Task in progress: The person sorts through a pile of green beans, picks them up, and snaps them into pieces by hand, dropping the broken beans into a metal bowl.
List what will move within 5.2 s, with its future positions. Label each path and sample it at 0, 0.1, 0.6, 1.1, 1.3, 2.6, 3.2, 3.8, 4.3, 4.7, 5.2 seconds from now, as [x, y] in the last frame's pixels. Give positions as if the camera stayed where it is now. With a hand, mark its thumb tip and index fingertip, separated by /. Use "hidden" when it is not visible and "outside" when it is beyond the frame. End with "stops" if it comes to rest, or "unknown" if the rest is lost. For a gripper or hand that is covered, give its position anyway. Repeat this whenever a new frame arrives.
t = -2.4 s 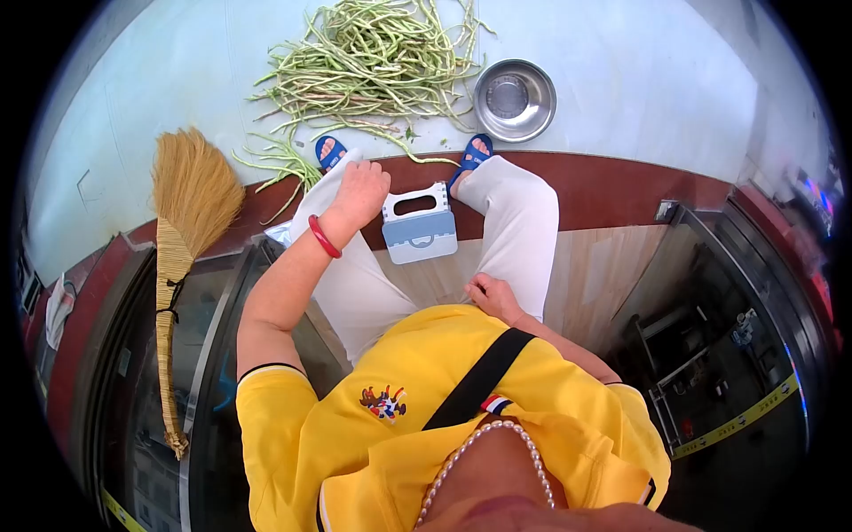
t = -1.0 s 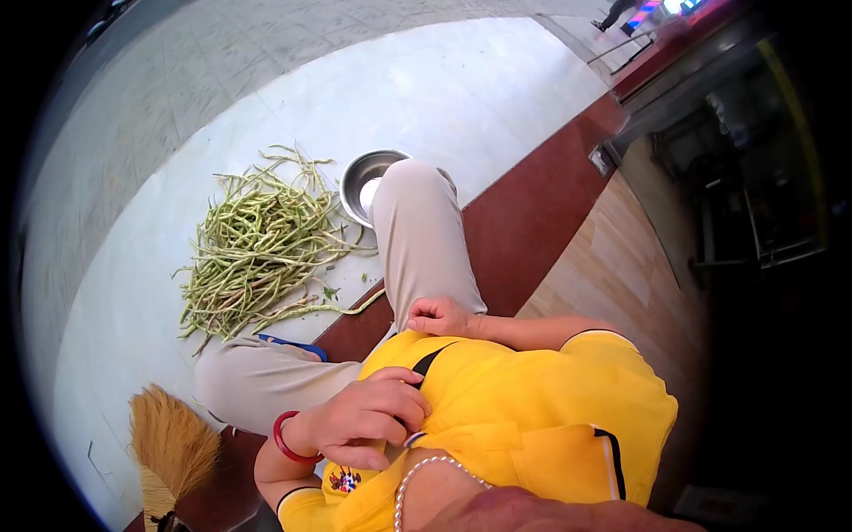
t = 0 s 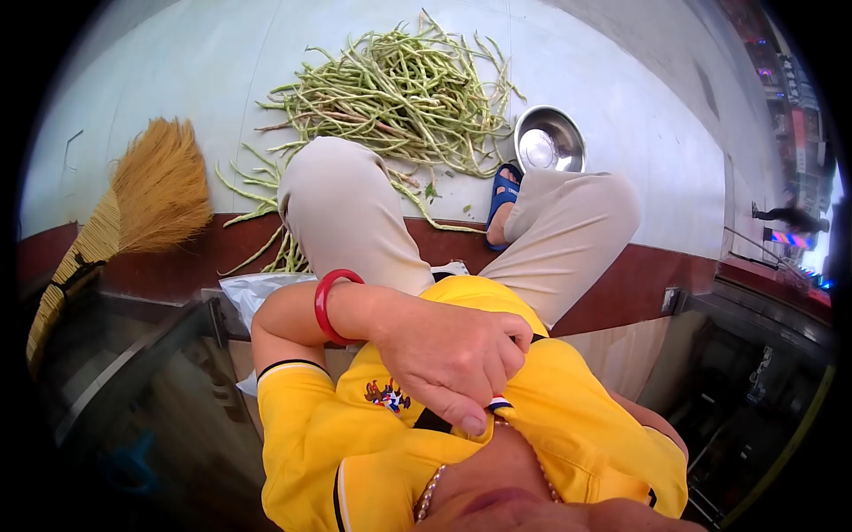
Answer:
large bunch of long green beans: hidden hidden hidden hidden hidden hidden hidden [318, 145] [331, 144] [330, 141] [336, 146]
left hand: [470, 436]/[445, 388] [415, 451]/[402, 401] [249, 443]/[291, 416] [317, 522]/[337, 498] [320, 421]/[349, 420] [299, 152]/[305, 156] [315, 139]/[317, 147] [318, 133]/[322, 143] [334, 140]/[338, 142] stops
right hand: [546, 376]/[546, 382] [553, 371]/[553, 376] [551, 345]/[551, 343] [500, 286]/[505, 287] [454, 225]/[454, 226] [391, 164]/[382, 156] [398, 178]/[397, 178] [416, 99]/[417, 90] [368, 163]/[357, 150] [427, 106]/[428, 107] [400, 95]/[413, 103]

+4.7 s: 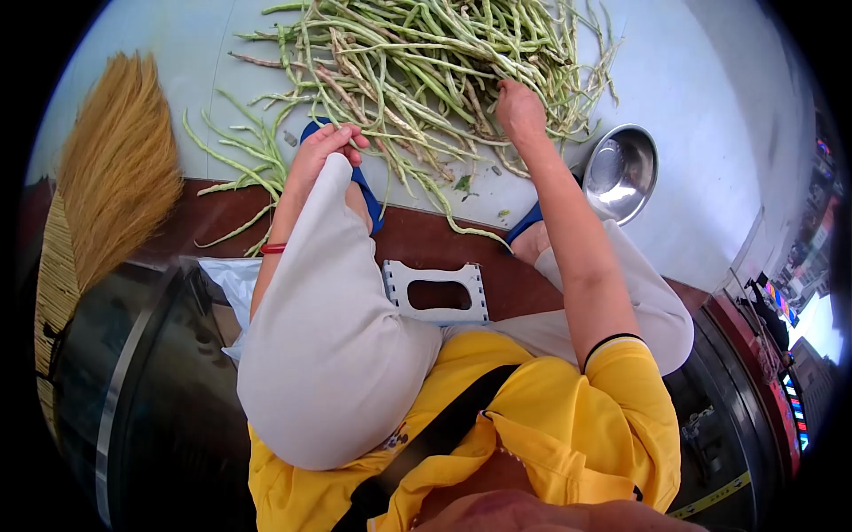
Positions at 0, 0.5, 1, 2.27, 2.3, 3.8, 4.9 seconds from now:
large bunch of long green beans: [343, 132] [353, 137] [351, 139] [348, 127] [347, 129] [313, 135] [298, 138]
left hand: [348, 129]/[356, 132] [354, 130]/[362, 134] [346, 123]/[360, 131] [339, 123]/[362, 123] [337, 124]/[361, 123] [324, 136]/[333, 129] [308, 139]/[317, 134]
right hand: [502, 88]/[502, 85] [467, 59]/[482, 72] [649, 84]/[637, 75] [380, 192]/[391, 181] [379, 202]/[390, 190] [395, 66]/[407, 64] outside

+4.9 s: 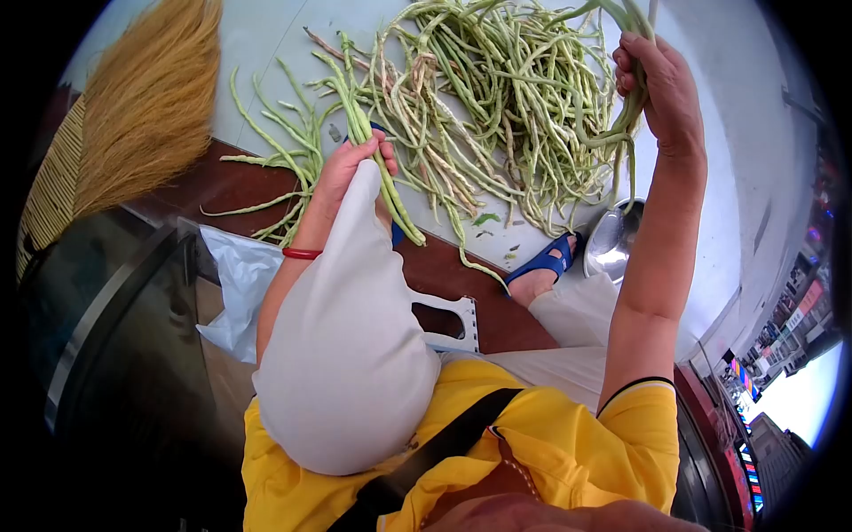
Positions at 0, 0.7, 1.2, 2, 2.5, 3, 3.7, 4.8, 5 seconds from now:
large bunch of long green beans: [363, 136] [360, 145] [350, 145] [346, 145] [342, 151] [365, 149] [352, 150] stops
left hand: [373, 139]/[382, 137] [373, 144]/[382, 139] [347, 142]/[375, 147] [337, 138]/[363, 145] [340, 149]/[355, 143] [359, 151]/[373, 137] [364, 165]/[369, 153] [358, 155]/[370, 154] [354, 159]/[367, 154]
right hand: [627, 35]/[623, 46] [461, 102]/[463, 105] [459, 81]/[471, 79] [456, 91]/[461, 88] [441, 78]/[443, 74] [400, 162]/[417, 155] [434, 140]/[429, 129] [437, 127]/[433, 117] [430, 122]/[427, 111]

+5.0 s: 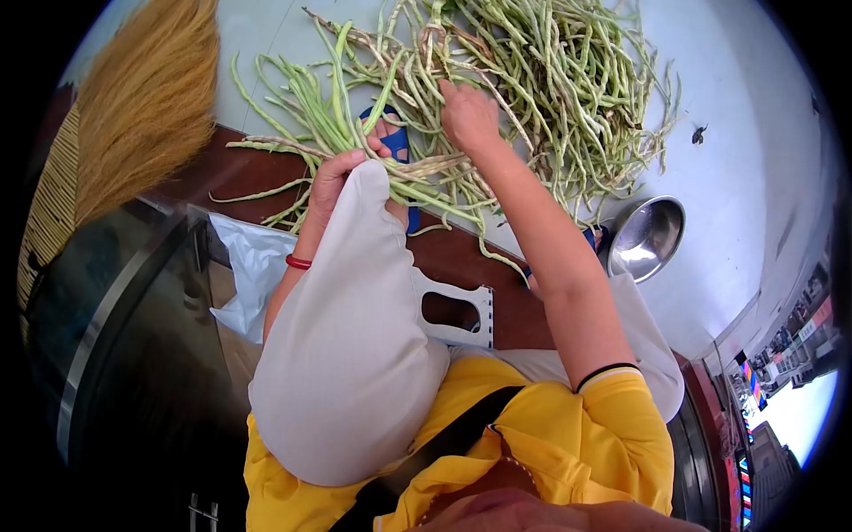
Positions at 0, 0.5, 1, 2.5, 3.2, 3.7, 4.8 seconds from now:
large bunch of long green beans: [354, 145] [344, 147] [378, 137] [367, 150] [373, 152] [380, 147] [390, 144]
left hand: [360, 153]/[375, 146] [344, 155]/[361, 139] [382, 142]/[397, 118] [362, 160]/[385, 129] [374, 158]/[402, 130] [390, 159]/[408, 129] [387, 153]/[418, 126]
right hand: [448, 105]/[445, 93] [553, 62]/[541, 61] [536, 58]/[506, 56] [469, 140]/[471, 133] [542, 71]/[546, 72] [400, 139]/[410, 128] [469, 202]/[461, 188]

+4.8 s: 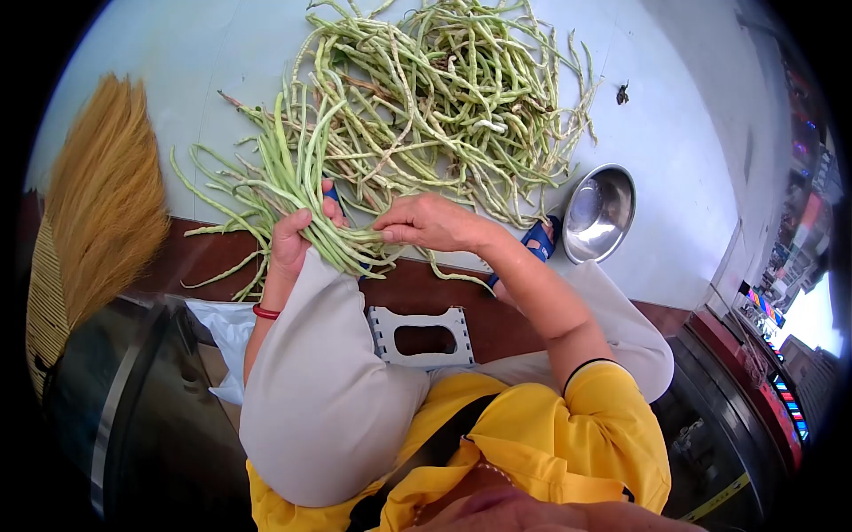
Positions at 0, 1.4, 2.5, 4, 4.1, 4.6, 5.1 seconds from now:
large bunch of long green beans: [306, 206] [315, 200] [314, 204] [295, 508] [327, 520] [407, 381] [433, 326]
left hand: [305, 215]/[328, 182] [316, 216]/[335, 188] [319, 217]/[339, 186] outside/[314, 471] outside/[360, 491] [413, 380]/[421, 352] [442, 315]/[454, 309]
right hand: [388, 237]/[380, 227] [553, 53]/[551, 33] [468, 91]/[467, 75] [675, 309]/[652, 302] [672, 330]/[647, 323] [611, 271]/[585, 272] [568, 409]/[537, 396]

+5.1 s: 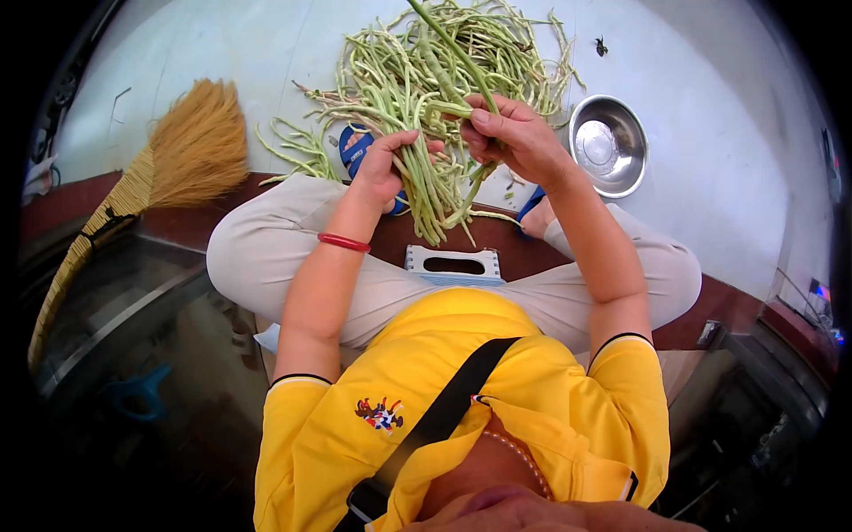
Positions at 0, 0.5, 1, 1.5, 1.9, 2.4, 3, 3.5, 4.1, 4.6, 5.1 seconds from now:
large bunch of long green beans: [410, 149] [400, 154] [407, 151] [425, 141] [425, 154] [432, 128] [445, 103] [478, 77] [349, 22] [256, 150] [224, 153]
small bunch of long green beans: [306, 156] [306, 156] [306, 156] [306, 156] [306, 156] [306, 156] [306, 156] [321, 188] [305, 183] [251, 165] [215, 165]
left hand: [413, 133]/[426, 137] [395, 132]/[414, 132] [396, 139]/[407, 140] [440, 146]/[441, 128] [426, 147]/[428, 142] [459, 143]/[430, 120] [192, 167]/[201, 157] [342, 188]/[320, 185] [310, 182]/[307, 181] [252, 159]/[262, 141] [230, 155]/[228, 150]
right hand: [475, 109]/[453, 116] [420, 238]/[419, 230] [443, 150]/[438, 166] [443, 142]/[431, 141] [418, 184]/[433, 133] [423, 165]/[420, 132] [441, 104]/[433, 98] [476, 77]/[475, 71] [343, 12]/[344, 12] [249, 155]/[256, 140] [237, 175]/[233, 173]

